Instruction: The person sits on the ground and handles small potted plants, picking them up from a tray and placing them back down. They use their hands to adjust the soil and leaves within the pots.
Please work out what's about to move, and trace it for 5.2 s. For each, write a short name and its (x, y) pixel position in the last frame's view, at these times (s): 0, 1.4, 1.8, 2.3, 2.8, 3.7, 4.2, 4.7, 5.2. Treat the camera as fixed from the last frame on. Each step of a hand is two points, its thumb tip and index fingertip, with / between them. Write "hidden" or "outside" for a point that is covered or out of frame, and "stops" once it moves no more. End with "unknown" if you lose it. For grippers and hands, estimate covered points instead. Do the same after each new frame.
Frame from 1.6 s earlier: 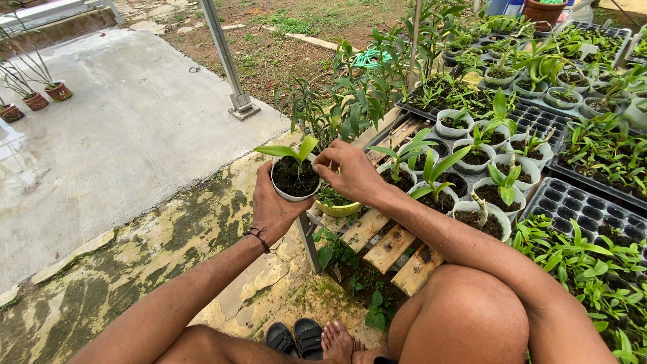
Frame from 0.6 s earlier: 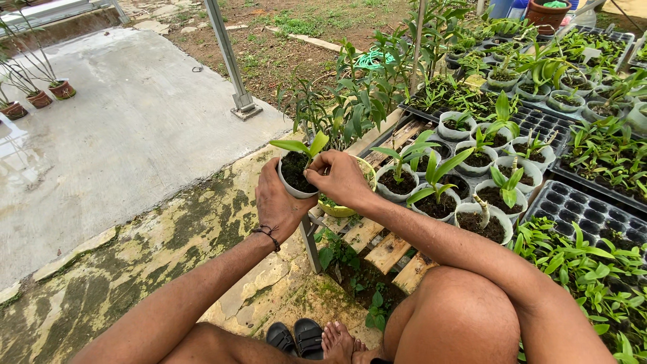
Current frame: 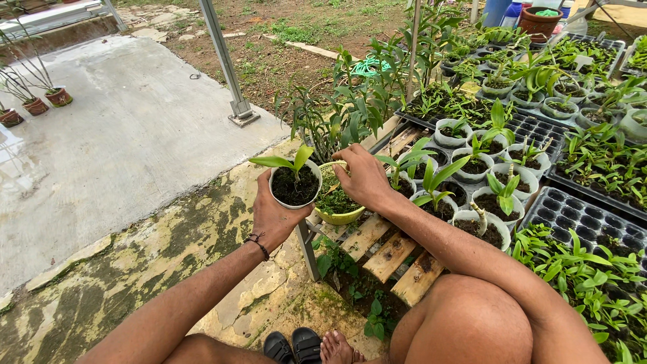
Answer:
translucent pot with broad light-green leaved seedling: (295, 186) (306, 190) (299, 185) (296, 176) (319, 157) (440, 83) (445, 113) (430, 131) (435, 146)
left hand: (315, 204)/(277, 167) (323, 210)/(292, 170) (320, 205)/(281, 172) (319, 191)/(278, 170) (342, 177)/(304, 146) (351, 200)/(334, 162) (335, 222)/(327, 197) (319, 235)/(314, 213) (318, 237)/(313, 214)
right hand: (337, 166)/(334, 159) (323, 173)/(327, 170) (333, 155)/(336, 160) (328, 196)/(316, 178) (342, 179)/(335, 156) (435, 109)/(455, 96) (440, 131)/(455, 124) (430, 152)/(440, 145) (427, 160)/(437, 161)

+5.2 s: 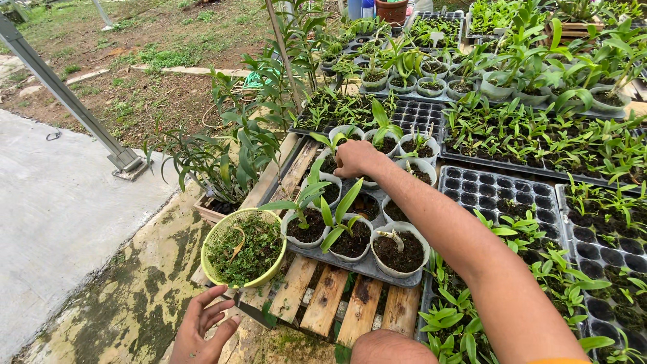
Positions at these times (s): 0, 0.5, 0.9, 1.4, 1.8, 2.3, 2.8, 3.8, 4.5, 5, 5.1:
translucent pot with small dark-green seedling: (346, 135) (346, 135) (341, 134) (343, 127) (346, 92) (262, 97) (163, 268) (152, 359) (180, 288) (197, 262) (204, 273)
left hand: (237, 316)/(225, 288) (243, 320)/(234, 288) (246, 323)/(240, 290) (248, 311)/(242, 280) (237, 306)/(239, 282) (234, 321)/(231, 291) (223, 329)/(161, 282) (201, 343)/(132, 294) (209, 301)/(160, 252) (226, 270)/(175, 247) (233, 282)/(183, 257)
right hand: (334, 173)/(343, 171) (353, 132)/(347, 133) (356, 143)/(356, 138) (358, 129)/(356, 128) (359, 87)/(362, 85) (290, 79)/(288, 73) (191, 226)/(185, 218) (213, 302)/(215, 294) (216, 238)/(210, 235) (187, 234)/(192, 236) (192, 252)/(190, 252)

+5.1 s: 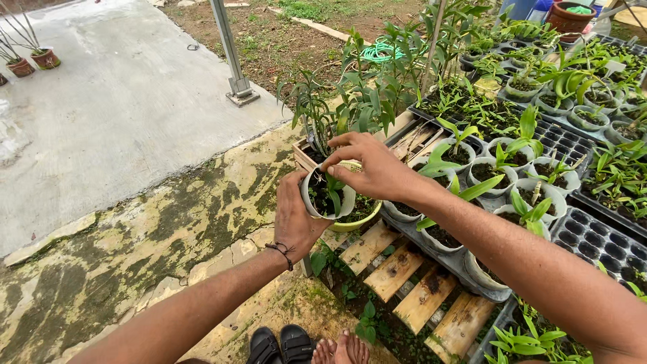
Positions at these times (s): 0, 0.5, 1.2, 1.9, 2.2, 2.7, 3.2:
translucent pot with small dark-green seedling: (329, 192) (324, 200) (323, 204) (317, 209) (320, 214) (312, 205) (310, 203)
left hand: (335, 214)/(309, 173) (329, 219)/(306, 179) (330, 225)/(303, 184) (333, 234)/(300, 186) (333, 239)/(304, 189) (328, 229)/(296, 184) (324, 227)/(290, 179)
right hand: (331, 170)/(327, 170) (327, 177)/(329, 178) (345, 162)/(341, 172) (366, 144)/(362, 159) (361, 175)/(350, 174) (355, 195)/(344, 208) (338, 211)/(326, 214)

